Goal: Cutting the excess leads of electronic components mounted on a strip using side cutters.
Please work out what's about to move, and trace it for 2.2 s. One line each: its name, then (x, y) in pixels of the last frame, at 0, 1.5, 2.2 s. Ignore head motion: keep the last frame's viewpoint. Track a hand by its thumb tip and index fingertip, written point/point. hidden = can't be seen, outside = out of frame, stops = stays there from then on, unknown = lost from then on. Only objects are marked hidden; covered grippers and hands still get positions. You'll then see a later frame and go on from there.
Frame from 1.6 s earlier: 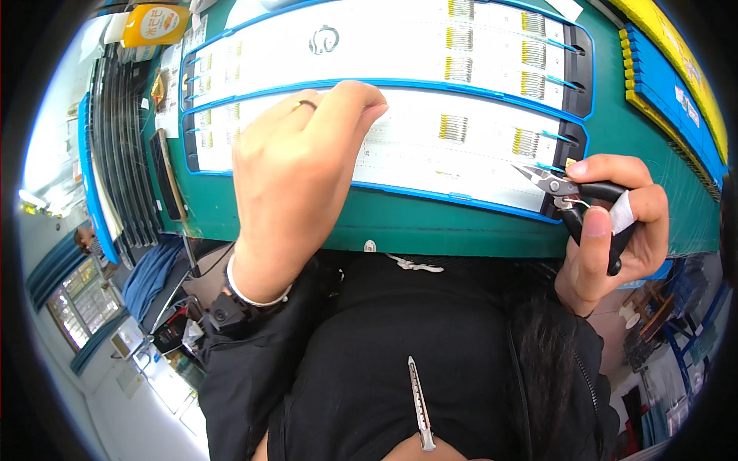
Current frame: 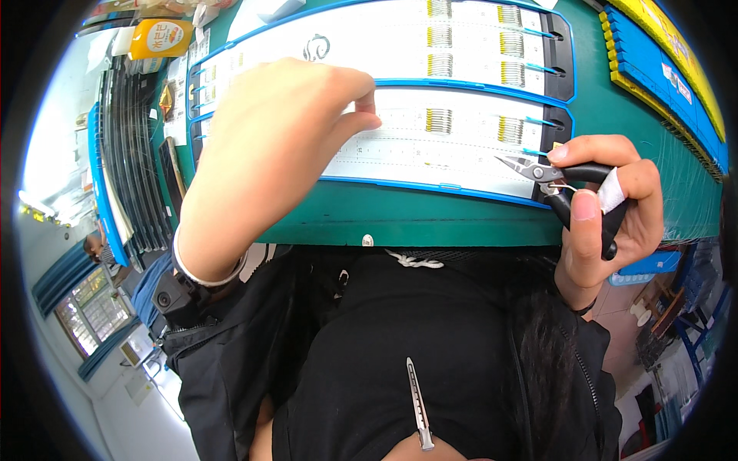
left hand: (367, 117)/(353, 107) (456, 246)/(483, 181) (453, 223)/(485, 167)
right hand: (581, 191)/(601, 195) (567, 222)/(613, 196) (575, 205)/(609, 182)

